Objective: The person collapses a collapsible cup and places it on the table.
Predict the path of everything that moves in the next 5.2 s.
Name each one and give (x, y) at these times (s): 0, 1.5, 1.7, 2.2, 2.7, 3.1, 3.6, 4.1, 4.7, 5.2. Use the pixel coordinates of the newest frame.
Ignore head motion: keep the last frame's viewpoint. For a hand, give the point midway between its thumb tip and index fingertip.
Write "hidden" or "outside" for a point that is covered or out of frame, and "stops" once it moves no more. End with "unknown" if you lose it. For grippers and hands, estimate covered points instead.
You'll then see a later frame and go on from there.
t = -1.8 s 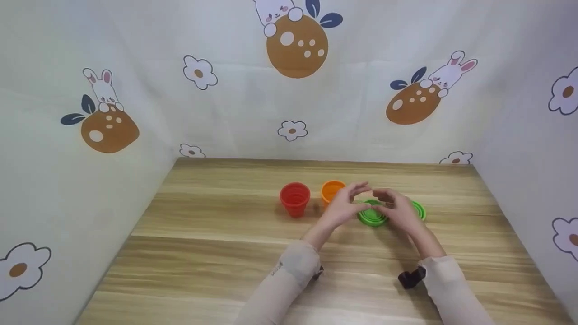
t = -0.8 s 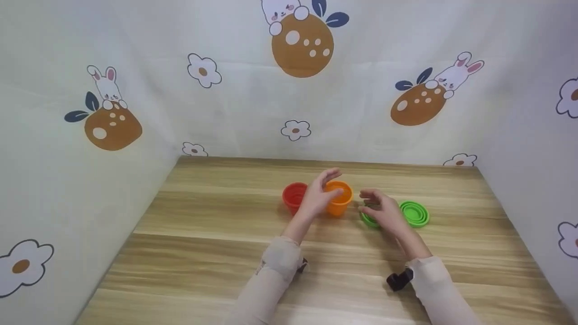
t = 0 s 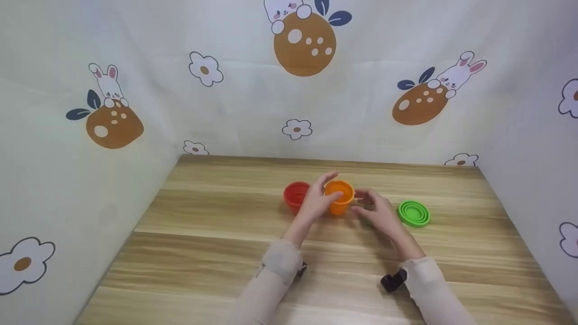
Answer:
orange collapsible cup: (339, 197) (342, 197) (343, 196) (345, 197) (348, 197) (348, 199) (349, 203) (348, 206) stops
left hand: (336, 184) (335, 191) (335, 190) (335, 190) (339, 190) (339, 191) (339, 193) (336, 195) (331, 195) (331, 195)

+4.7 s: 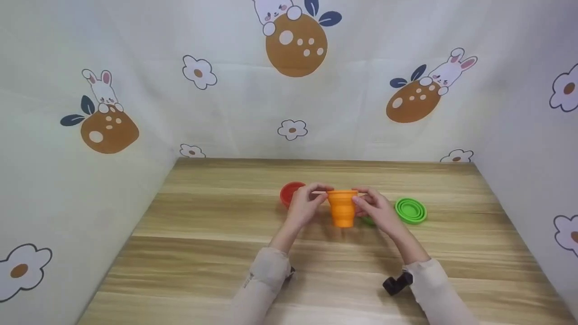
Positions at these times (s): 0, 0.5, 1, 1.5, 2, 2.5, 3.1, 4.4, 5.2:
left hand: (327, 194) (327, 195) (326, 195) (326, 195) (326, 196) (325, 196) (326, 198) (334, 205) (334, 207)

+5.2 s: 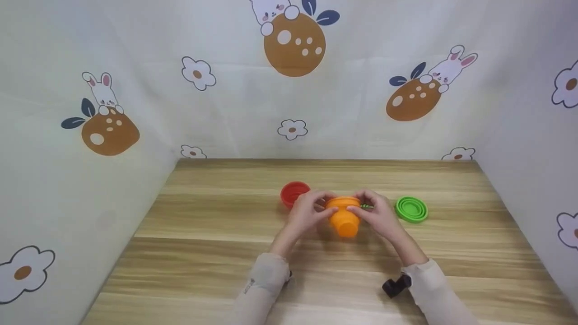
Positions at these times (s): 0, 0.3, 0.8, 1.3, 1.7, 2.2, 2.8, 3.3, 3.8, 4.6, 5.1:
orange collapsible cup: (344, 216) (344, 214) (343, 210) (340, 207) (341, 208) (343, 207) (338, 202) (341, 203) (343, 207) (341, 199) (343, 198)
left hand: (335, 206) (334, 206) (332, 202) (329, 198) (330, 200) (329, 205) (325, 199) (327, 201) (330, 205) (333, 196) (332, 196)

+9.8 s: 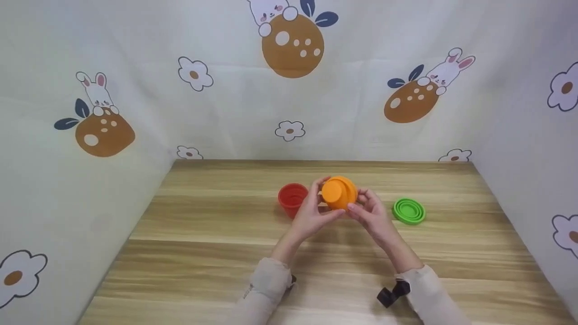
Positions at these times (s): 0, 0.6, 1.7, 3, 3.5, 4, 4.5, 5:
orange collapsible cup: (339, 193) (340, 194) (340, 195) (340, 208) (340, 209) (339, 207) stops
left hand: (334, 195) (334, 196) (332, 197) (333, 207) (332, 209) (328, 207) stops

